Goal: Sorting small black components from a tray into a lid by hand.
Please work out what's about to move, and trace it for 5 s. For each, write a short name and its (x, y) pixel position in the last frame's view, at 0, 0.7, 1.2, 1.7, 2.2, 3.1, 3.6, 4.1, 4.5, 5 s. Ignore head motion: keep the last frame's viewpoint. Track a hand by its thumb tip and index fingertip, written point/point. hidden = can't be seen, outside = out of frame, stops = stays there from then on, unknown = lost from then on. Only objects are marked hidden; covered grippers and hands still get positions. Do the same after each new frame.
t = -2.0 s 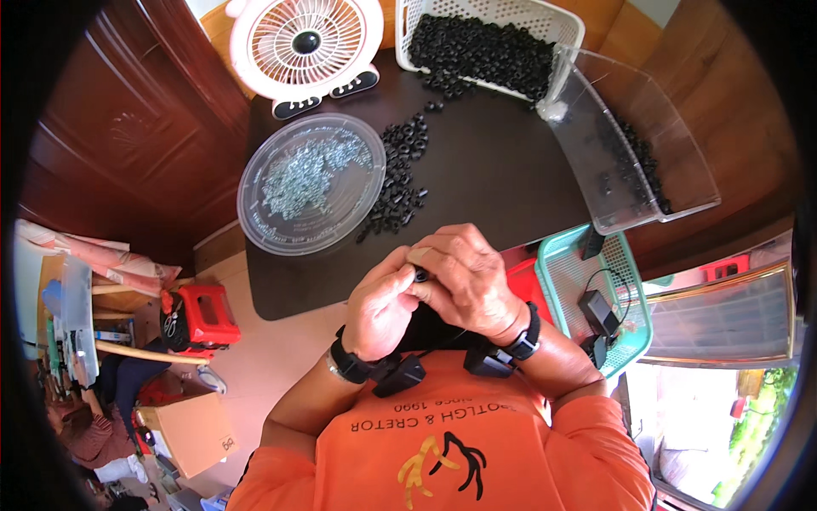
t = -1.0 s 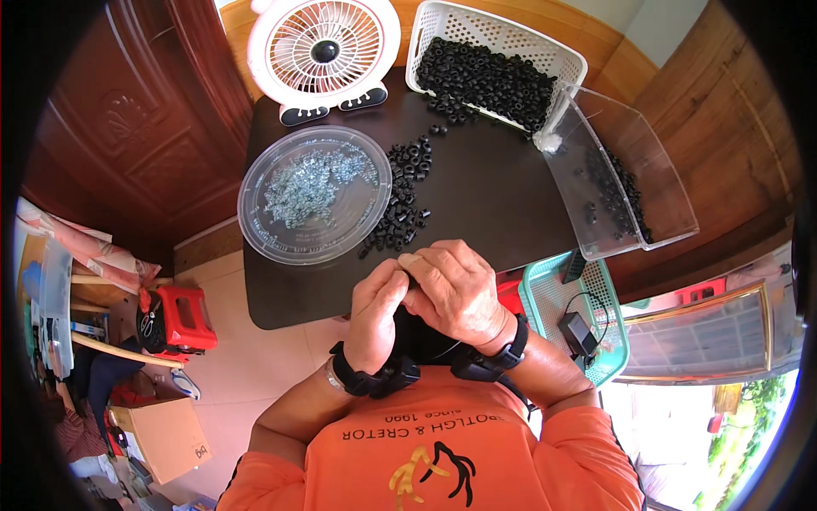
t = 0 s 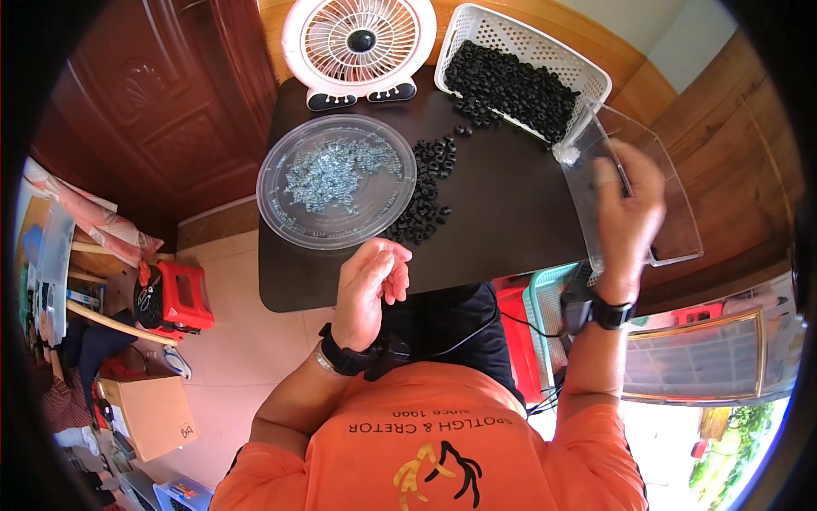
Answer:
black plastic cap: hidden hidden hidden (402, 273) (332, 267) (336, 269) (352, 234) (357, 194) (331, 180) (331, 173)
tiny clear bluish piece: hidden hidden hidden hidden hidden hidden (365, 176) (353, 178) (344, 179) (369, 162)
left hand: (381, 251)/(404, 256) (393, 253)/(409, 257) (405, 257)/(421, 266) (390, 269)/(404, 272) (321, 269)/(335, 269) (327, 272)/(340, 270) (352, 240)/(359, 231) (349, 197)/(365, 199) (321, 182)/(331, 186) (323, 177)/(333, 177)
right hand: (601, 163)/(610, 146) (459, 147)/(459, 138) (425, 262)/(424, 247) (411, 279)/(414, 262) (362, 208)/(360, 199) (376, 180)/(376, 173) (369, 176)/(368, 175) (357, 186)/(355, 184) (353, 186)/(350, 174) (373, 159)/(372, 154)

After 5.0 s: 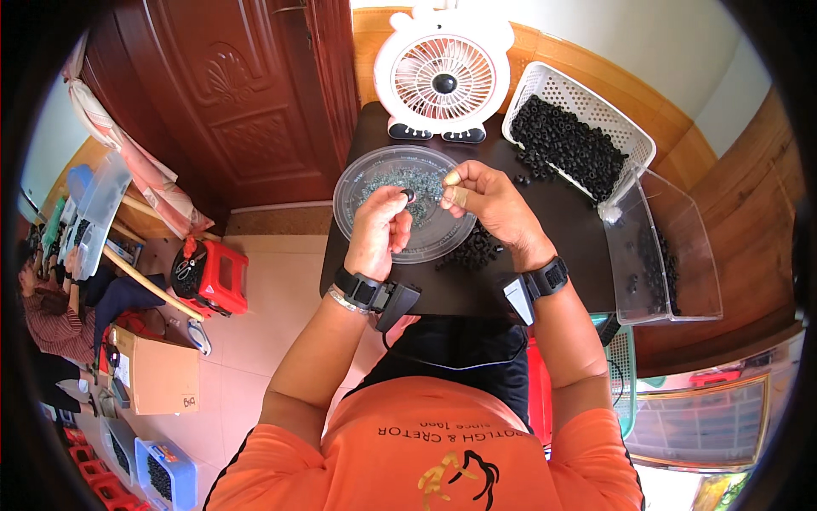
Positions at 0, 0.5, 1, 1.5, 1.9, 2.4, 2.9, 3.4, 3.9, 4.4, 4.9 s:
black plastic cap: (407, 195) (438, 219) (452, 237) (459, 247) (465, 261) (471, 277) (472, 280) (478, 285) stops
small black plastic insert: hidden hidden hidden hidden hidden hidden hidden hidden (492, 260) (486, 277) (488, 279)
tiny clear bluish piece: (442, 193) (445, 202) (459, 214) hidden hidden hidden hidden hidden hidden hidden hidden
left hand: (400, 198)/(407, 200) (436, 221)/(442, 220) (450, 240)/(450, 234) (457, 253)/(456, 244) (451, 262)/(451, 265) (467, 275)/(475, 283) (471, 281)/(476, 286) (477, 293)/(478, 287) stops
right hand: (446, 191)/(445, 186) (450, 202)/(447, 200) (465, 218)/(459, 214) (463, 233)/(462, 230) (457, 263)/(457, 256) (475, 290)/(480, 272) (512, 233)/(512, 222) (501, 214)/(503, 210) (499, 257)/(495, 251) (489, 282)/(485, 270) (495, 266)/(484, 269)

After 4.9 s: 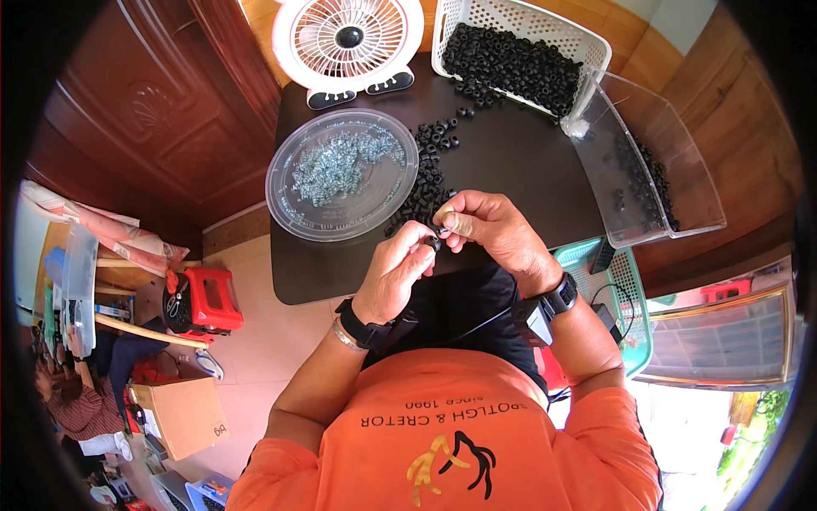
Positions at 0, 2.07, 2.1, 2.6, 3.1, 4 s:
black plastic cap: (433, 243) (434, 243) (434, 243) (433, 239) (450, 245) (459, 255)
small black plastic insert: (444, 233) (440, 233) (440, 234) (449, 237) (458, 240) (470, 221)
left hand: (434, 247)/(435, 247) (433, 246)/(437, 244) (433, 245)/(438, 243) (436, 238)/(438, 245) (446, 242)/(453, 250) (447, 247)/(464, 257)
right hand: (448, 216)/(438, 222) (438, 214)/(445, 225) (437, 216)/(445, 226) (444, 224)/(452, 224) (454, 260)/(463, 229) (477, 228)/(464, 213)

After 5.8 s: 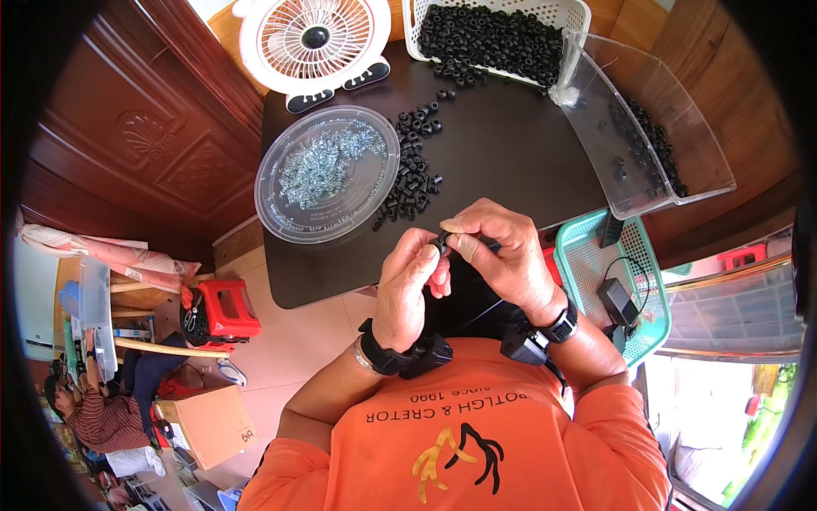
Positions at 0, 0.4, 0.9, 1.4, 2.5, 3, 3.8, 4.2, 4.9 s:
black plastic cap: (437, 245) (436, 244) (445, 250) (443, 245) (457, 266) (453, 259) hidden hidden (428, 248)
left hand: (430, 244)/(445, 250) (427, 243)/(446, 245) (437, 247)/(454, 254) (434, 245)/(452, 249) (435, 264)/(464, 263) (444, 254)/(462, 259) (428, 241)/(443, 256) (418, 242)/(434, 256) (419, 249)/(442, 255)
right hand: (456, 242)/(449, 223) (443, 260)/(448, 224) (463, 243)/(465, 230) (451, 263)/(458, 232) (455, 281)/(464, 251) (451, 270)/(457, 244) (439, 254)/(438, 235) (432, 257)/(429, 233) (432, 260)/(432, 229)

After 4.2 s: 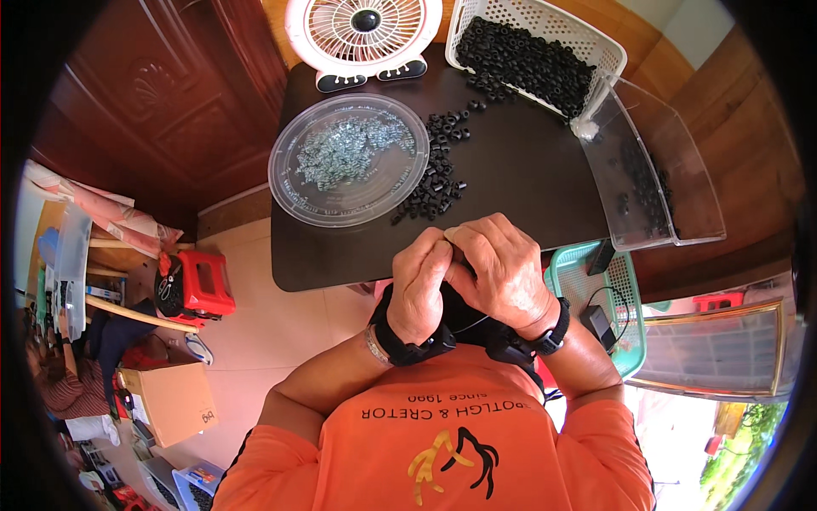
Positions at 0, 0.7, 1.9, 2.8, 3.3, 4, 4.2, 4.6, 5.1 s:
black plastic cap: hidden (453, 249) hidden hidden (443, 217) (446, 221) (447, 223) (431, 211) (374, 165)
small black plastic insert: hidden hidden hidden hidden hidden hidden hidden (437, 201) (423, 223)
left hand: (445, 241)/(455, 257) (447, 249)/(462, 257) (449, 238)/(455, 249) (437, 227)/(449, 234) (440, 224)/(443, 223) (444, 219)/(448, 223) (443, 220)/(446, 227) (420, 205)/(438, 209) (359, 164)/(381, 172)
right hand: (452, 259)/(457, 235) (452, 262)/(462, 231) (452, 248)/(458, 229) (445, 237)/(450, 221) (445, 237)/(449, 199) (447, 240)/(459, 207) (448, 240)/(460, 212) (433, 229)/(430, 208) (426, 165)/(415, 163)

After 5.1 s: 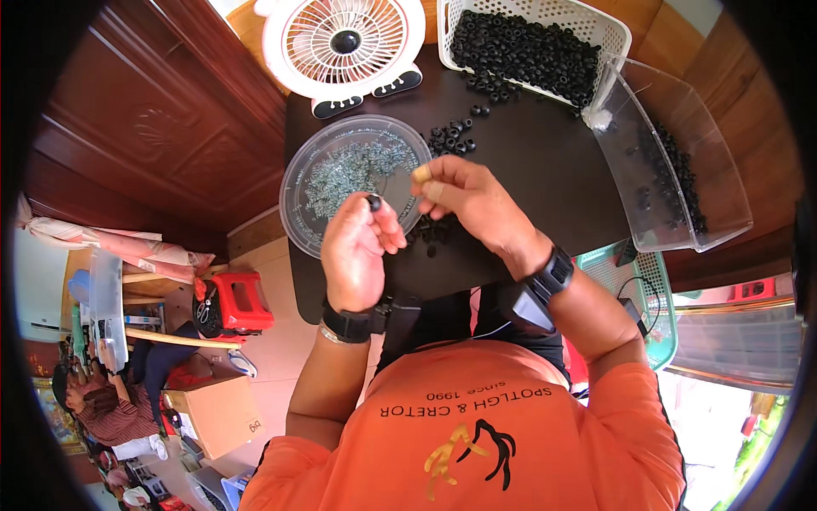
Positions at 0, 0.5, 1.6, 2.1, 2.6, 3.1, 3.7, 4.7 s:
black plastic cap: (373, 202) (359, 222) (464, 222) (460, 234) (436, 244) (446, 251) (453, 262) (451, 260)
tiny clear bluish piece: hidden hidden hidden (501, 218) (461, 235) (464, 236) (464, 241) hidden
left hand: (358, 204)/(382, 208) (341, 219)/(362, 225) (469, 217)/(465, 222) (454, 228)/(465, 229) (427, 238)/(440, 242) (442, 248)/(447, 254) (450, 256)/(458, 261) (445, 252)/(455, 262)
right hand: (427, 191)/(417, 188) (434, 260)/(436, 246) (524, 194)/(461, 191) (494, 220)/(485, 201) (478, 230)/(461, 222) (475, 233)/(463, 231) (477, 243)/(476, 227) (474, 249)/(476, 242)

